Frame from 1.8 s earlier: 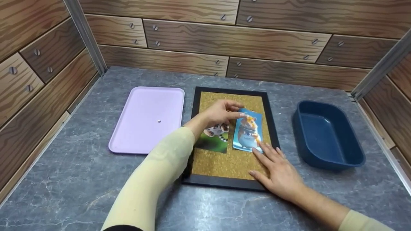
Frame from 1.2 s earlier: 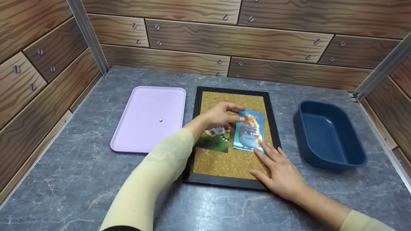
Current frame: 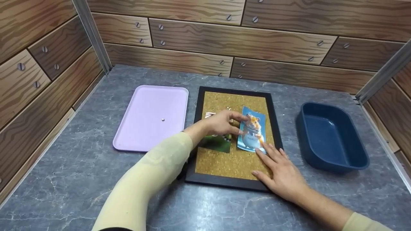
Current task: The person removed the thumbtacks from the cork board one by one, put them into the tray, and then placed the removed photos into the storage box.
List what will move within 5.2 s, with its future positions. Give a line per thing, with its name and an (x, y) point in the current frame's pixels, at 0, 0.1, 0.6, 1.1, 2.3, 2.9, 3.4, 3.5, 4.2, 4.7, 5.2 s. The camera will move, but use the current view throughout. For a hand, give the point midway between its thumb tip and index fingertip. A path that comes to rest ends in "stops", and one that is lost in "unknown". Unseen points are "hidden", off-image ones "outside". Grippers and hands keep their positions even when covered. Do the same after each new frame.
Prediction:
blue hamster photo: (252, 130) (252, 130) (253, 130) (252, 130) (251, 127) (249, 114) (251, 108) (251, 107) (254, 104) (259, 104) (262, 103)
left hand: (251, 130) (251, 130) (252, 131) (250, 131) (247, 127) (243, 116) (245, 110) (246, 109) (249, 107) (254, 106) (257, 105)

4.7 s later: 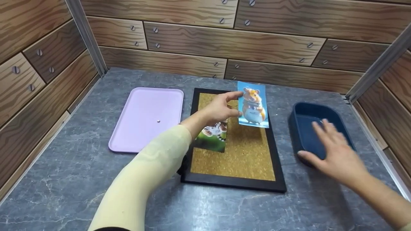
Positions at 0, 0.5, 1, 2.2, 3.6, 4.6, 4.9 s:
blue hamster photo: (252, 105) (255, 103) (255, 99) (276, 105) (298, 116) (311, 123) (313, 125)
left hand: (247, 107) (250, 105) (250, 101) (269, 107) (291, 116) (303, 123) (307, 125)
right hand: (310, 139) (339, 140) (347, 146) stops

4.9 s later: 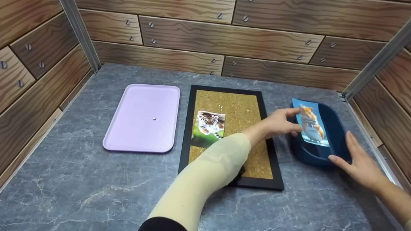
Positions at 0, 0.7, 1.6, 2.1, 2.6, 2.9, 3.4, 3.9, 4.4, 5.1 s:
blue hamster photo: (310, 123) (316, 128) (318, 134) (317, 136) (317, 139) (312, 139) stops
left hand: (304, 123) (314, 127) (321, 133) (321, 133) (321, 130) (321, 126) (310, 110) (283, 94) (253, 86) (225, 85)

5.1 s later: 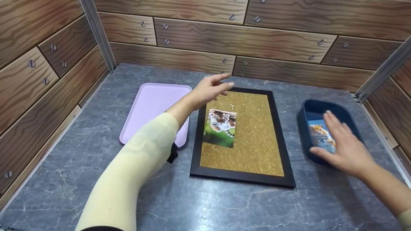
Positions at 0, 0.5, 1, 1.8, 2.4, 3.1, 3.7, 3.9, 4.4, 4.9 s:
left hand: (237, 84) (225, 88) (225, 95) (227, 100) (232, 103) (234, 108) (232, 107) (232, 110) (231, 114) (232, 115)
right hand: (320, 135) (277, 143) (247, 157) (237, 164) (237, 164) unknown

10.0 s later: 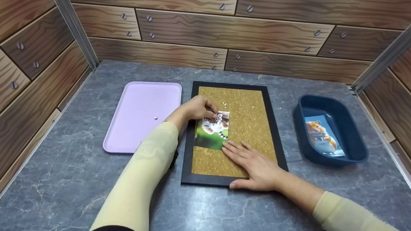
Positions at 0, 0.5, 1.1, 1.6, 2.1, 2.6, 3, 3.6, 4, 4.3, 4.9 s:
small silver thumbtack: (217, 114) (217, 115) (217, 115) (217, 112) (218, 107) (215, 101) (211, 96) (201, 90) (194, 87) (190, 85) (182, 84)
left hand: (222, 118) (222, 119) (222, 119) (223, 116) (223, 111) (221, 106) (216, 101) (207, 96) (201, 92) (197, 91) (188, 89)

